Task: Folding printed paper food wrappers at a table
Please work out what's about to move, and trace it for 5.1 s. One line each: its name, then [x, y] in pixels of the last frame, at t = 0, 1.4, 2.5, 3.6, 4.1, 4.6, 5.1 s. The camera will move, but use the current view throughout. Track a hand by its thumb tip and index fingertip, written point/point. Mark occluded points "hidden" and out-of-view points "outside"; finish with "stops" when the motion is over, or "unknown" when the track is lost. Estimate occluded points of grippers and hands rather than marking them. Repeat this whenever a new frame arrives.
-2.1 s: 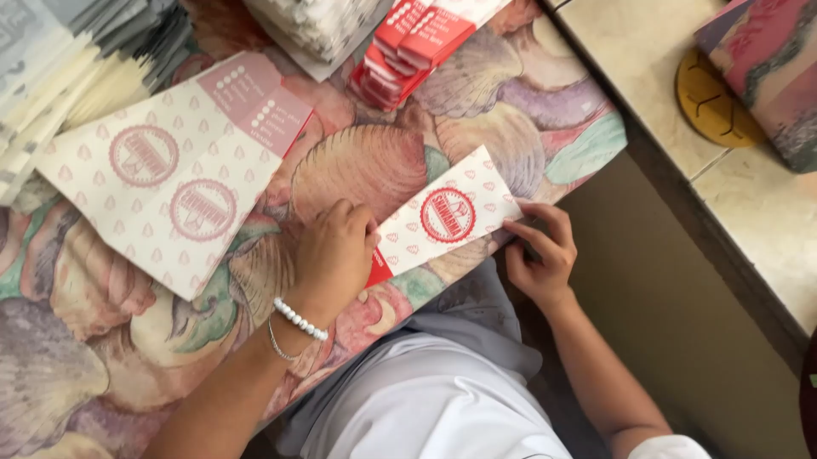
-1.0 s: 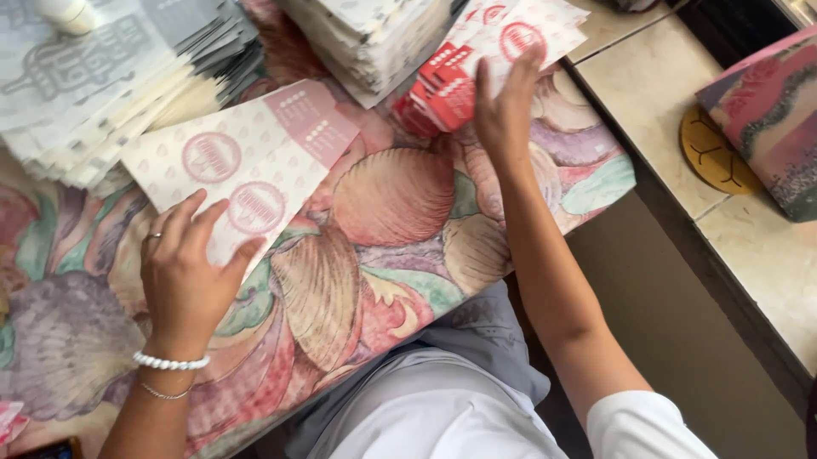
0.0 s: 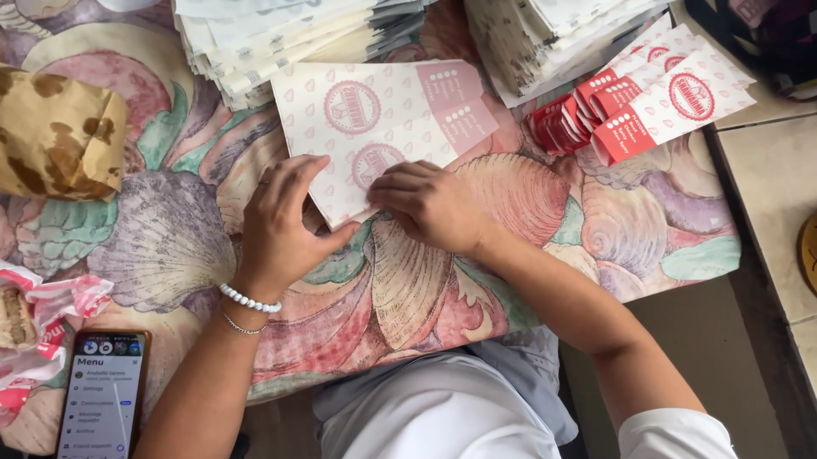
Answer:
red and white printed paper wrapper: [375, 131] [379, 138] [371, 142] [512, 123] [547, 229] [574, 209] [571, 234]
left hand: [355, 223]/[327, 160] [338, 189]/[336, 189] [342, 188]/[339, 185] [379, 214]/[395, 182] [527, 210]/[508, 205] [511, 205]/[510, 197] [513, 208]/[527, 203]
right hand: [375, 203]/[367, 203] [371, 187]/[371, 186] [369, 195]/[369, 171] [603, 202]/[602, 172] [625, 265]/[739, 232] [652, 255]/[733, 236] [644, 265]/[723, 242]

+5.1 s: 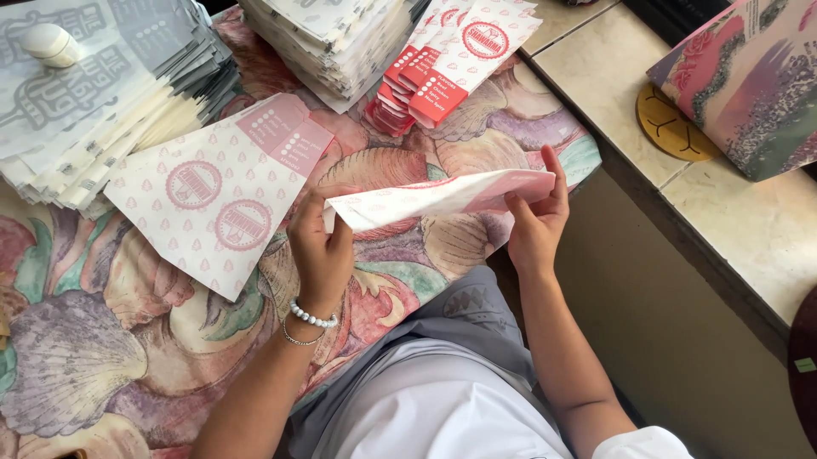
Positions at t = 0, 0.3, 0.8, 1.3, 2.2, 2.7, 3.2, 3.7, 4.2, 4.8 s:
red and white printed paper wrapper: [434, 196] [430, 191] [427, 182] [421, 186] [422, 192] [417, 185] [411, 182] [420, 242] [424, 262] [422, 260]
left hand: [344, 197]/[354, 188] [352, 198]/[355, 193] [352, 199]/[348, 190] [356, 201]/[346, 189] [338, 205]/[342, 197] [338, 200]/[336, 191] [345, 211]/[349, 211] [332, 275]/[307, 223] [364, 220]/[366, 215] [347, 221]/[354, 220]
right hand: [508, 195]/[554, 148] [502, 194]/[542, 149] [505, 193]/[549, 148] [505, 195]/[549, 154] [484, 199]/[525, 148] [494, 194]/[524, 149] [442, 142]/[446, 127] [444, 178]/[445, 182] [406, 203]/[402, 204] [416, 206]/[415, 213]

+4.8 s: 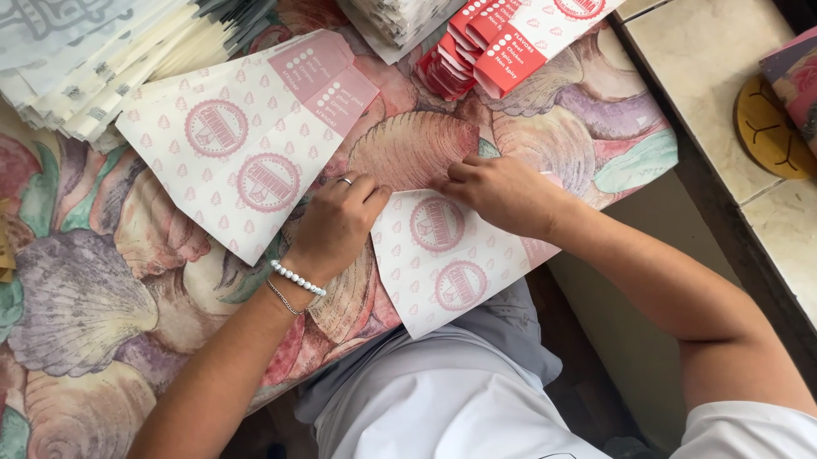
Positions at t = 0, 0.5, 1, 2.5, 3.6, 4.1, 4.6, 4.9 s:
left hand: [380, 193]/[387, 192] [378, 199]/[385, 202] [392, 218]/[411, 188] [404, 227]/[435, 191] [447, 221]/[461, 188] [422, 229]/[435, 199] [445, 239]/[430, 194] [447, 232]/[444, 190]
right hand: [460, 188]/[457, 195] [457, 196]/[425, 196] [463, 193]/[430, 198] [516, 192]/[493, 190] [536, 203]/[514, 188] [532, 213]/[502, 186] [529, 214]/[493, 183] [528, 212]/[509, 181]

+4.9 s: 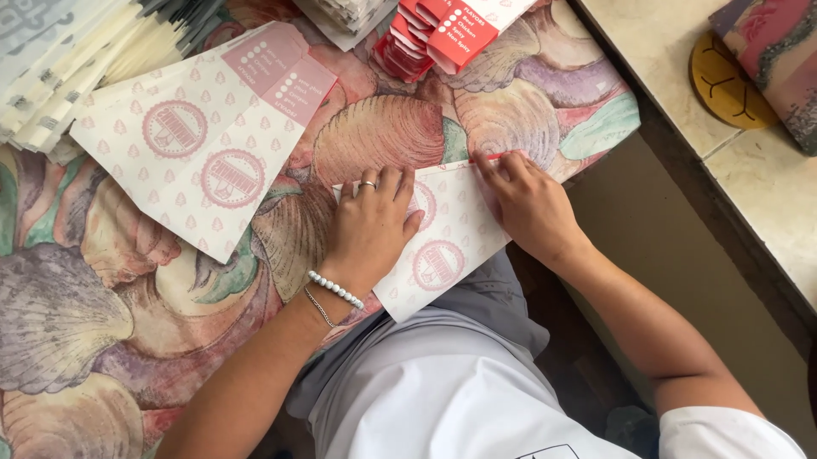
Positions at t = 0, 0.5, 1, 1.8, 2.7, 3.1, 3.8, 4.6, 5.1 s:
red and white printed paper wrapper: [437, 229] [436, 231] [439, 230] [432, 123] [439, 160] [440, 171] [460, 188] [454, 193] [453, 194]
left hand: [419, 213]/[412, 171] [430, 202]/[429, 168] [449, 194]/[443, 173] [382, 160]/[390, 172] [334, 179]/[337, 173] [339, 193]/[344, 188] [363, 246]/[369, 237] [368, 242]/[370, 236] [366, 242]/[374, 229]
right hand: [498, 186]/[476, 157] [490, 187]/[468, 160] [548, 167]/[579, 106] [490, 152]/[496, 137] [423, 214]/[419, 212] [391, 264]/[373, 247] [407, 247]/[400, 240] [414, 238]/[412, 234] [439, 233]/[437, 230]

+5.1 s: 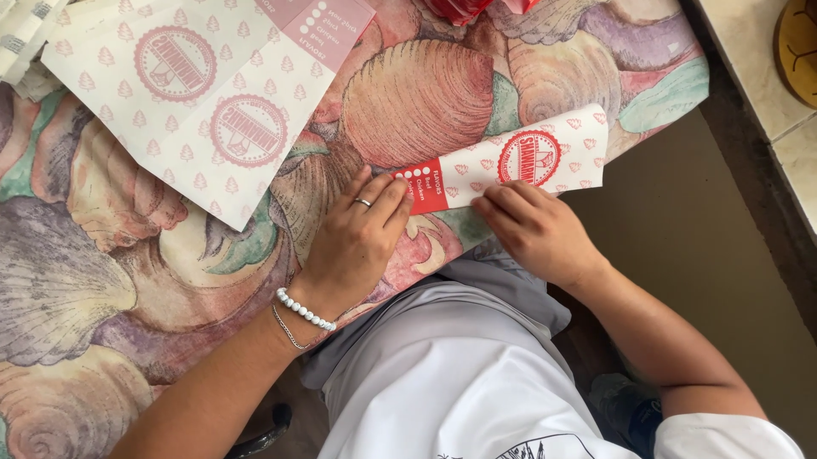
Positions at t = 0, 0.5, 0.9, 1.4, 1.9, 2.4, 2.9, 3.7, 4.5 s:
left hand: [402, 214]/[411, 200] [399, 214]/[410, 199] [399, 215]/[410, 200] [398, 216]/[410, 200] [396, 222]/[407, 206] [405, 224]/[446, 206] [423, 229]/[442, 216] [426, 208]/[442, 204] [417, 240]/[473, 197]
right hand: [487, 210]/[483, 206] [510, 206]/[505, 202] [519, 203]/[518, 200] [521, 196]/[519, 193] [439, 165]/[447, 168] [562, 129]/[567, 106] [541, 199]/[546, 199] [565, 180]/[565, 180] [463, 169]/[447, 149]

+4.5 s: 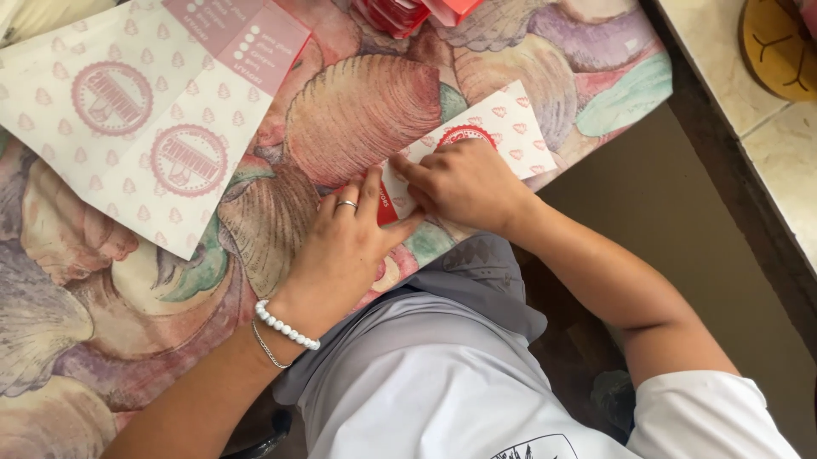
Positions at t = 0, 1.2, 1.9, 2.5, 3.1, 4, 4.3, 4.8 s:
red and white printed paper wrapper: [451, 163] [446, 164] [443, 163] [445, 164] outside outside stops
left hand: [374, 253]/[425, 207] [395, 243]/[425, 206] [409, 261]/[426, 202] [386, 183]/[383, 152] outside [131, 256]/[13, 220] [92, 176]/[75, 186] [94, 167]/[82, 173]
right hand: [415, 179]/[397, 160] [460, 181]/[415, 152] [496, 198]/[480, 192] [548, 183]/[526, 177] [609, 169]/[599, 153] [209, 118]/[222, 118] [211, 134]/[217, 98] [203, 110]/[218, 85]

